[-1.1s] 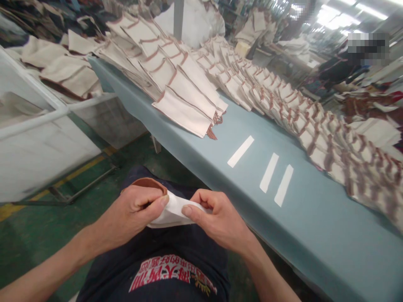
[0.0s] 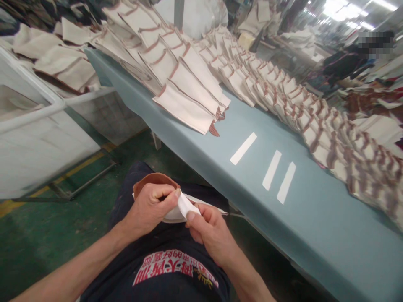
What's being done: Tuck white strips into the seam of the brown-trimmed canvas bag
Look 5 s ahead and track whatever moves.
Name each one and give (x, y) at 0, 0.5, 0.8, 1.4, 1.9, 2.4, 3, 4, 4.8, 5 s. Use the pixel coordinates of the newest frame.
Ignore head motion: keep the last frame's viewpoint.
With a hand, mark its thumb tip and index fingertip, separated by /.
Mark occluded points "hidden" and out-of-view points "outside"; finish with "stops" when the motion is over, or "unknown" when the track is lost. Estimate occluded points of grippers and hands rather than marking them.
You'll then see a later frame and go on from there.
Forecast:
brown-trimmed canvas bag: (169, 201) (173, 207) (176, 201) (176, 195) (171, 194) (173, 196) (172, 195) (173, 196) (172, 199) (171, 200)
white fabric strip: (187, 206) (188, 205) (189, 199) (191, 197) (188, 195) (188, 197) (188, 200) (190, 203) (186, 203) (185, 203)
left hand: (180, 190)/(172, 212) (183, 189)/(170, 207) (184, 183)/(165, 204) (185, 183)/(170, 206) (182, 182)/(170, 204) (184, 185)/(173, 206) (183, 182)/(170, 202) (186, 185)/(174, 203) (181, 187)/(172, 203) (181, 187)/(171, 202)
right hand: (181, 211)/(188, 224) (183, 205)/(188, 220) (192, 201)/(188, 218) (184, 194)/(184, 198) (181, 190)/(180, 195) (184, 194)/(187, 207) (183, 191)/(182, 201) (186, 192)/(184, 198) (179, 197)/(186, 206) (178, 196)/(185, 206)

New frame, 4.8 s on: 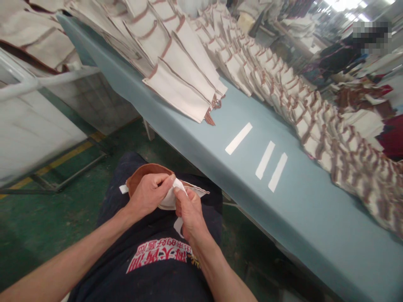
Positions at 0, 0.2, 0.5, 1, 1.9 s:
brown-trimmed canvas bag: (165, 189) (164, 190) (166, 188) (169, 188) (180, 181)
left hand: (175, 177)/(165, 193) (175, 176)/(165, 192) (179, 180)/(170, 194) (184, 180)/(172, 193) (178, 175)/(167, 188)
right hand: (173, 186)/(180, 196) (172, 185)/(179, 196) (174, 184)/(181, 196) (177, 182)/(172, 189) (177, 190)/(177, 203)

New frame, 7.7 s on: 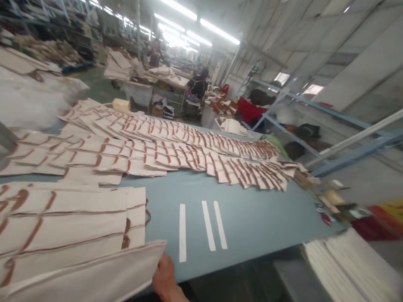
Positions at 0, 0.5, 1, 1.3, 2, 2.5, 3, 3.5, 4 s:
brown-trimmed canvas bag: (94, 275) (77, 300) outside (143, 290) outside (147, 289) outside outside outside
right hand: (146, 254)/(146, 266) (98, 298)/(113, 276) outside (156, 287)/(158, 296) outside (161, 298)/(168, 299) outside outside outside

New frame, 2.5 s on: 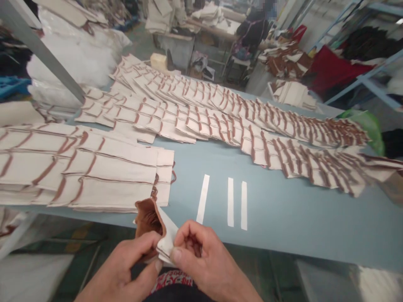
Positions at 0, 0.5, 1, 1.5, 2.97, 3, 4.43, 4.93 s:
brown-trimmed canvas bag: (159, 237) (136, 275) outside (136, 293) (129, 274) (129, 273) (138, 242) (138, 258)
left hand: (159, 254)/(159, 265) (140, 291)/(143, 299) outside outside (143, 277)/outside (141, 274)/outside (145, 256)/(138, 287) (132, 259)/(145, 265)
right hand: (168, 252)/(175, 254) outside/(159, 297) outside outside (161, 289)/(154, 293) (161, 288)/(154, 291) (140, 267)/(153, 264) (140, 257)/(164, 266)

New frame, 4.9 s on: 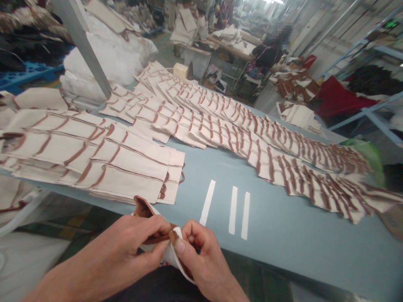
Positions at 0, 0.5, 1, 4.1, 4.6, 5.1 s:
brown-trimmed canvas bag: (164, 239) (167, 245) (160, 282) hidden (172, 249) (156, 281)
white fabric strip: (208, 202) (208, 202) (208, 202) (214, 193) (215, 242) (186, 246)
left hand: (157, 240)/(167, 247) (164, 232)/(168, 246) (162, 261)/(154, 277) unknown
right hand: (172, 235)/(184, 251) (173, 243)/(184, 259) (164, 269)/(182, 274) (216, 183)/(212, 192) (210, 222)/(202, 234) (199, 251)/(188, 256)

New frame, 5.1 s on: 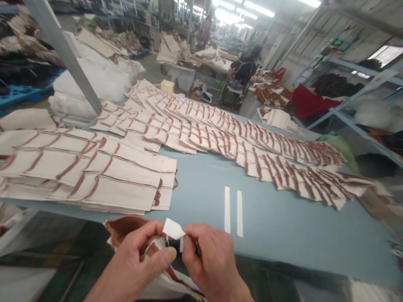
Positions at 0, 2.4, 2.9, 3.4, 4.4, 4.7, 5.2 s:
brown-trimmed canvas bag: (151, 264) hidden hidden outside outside outside outside
white fabric strip: (176, 232) (193, 238) outside outside outside outside outside
right hand: (189, 236)/(179, 242) (192, 238)/(194, 245) outside outside outside outside outside

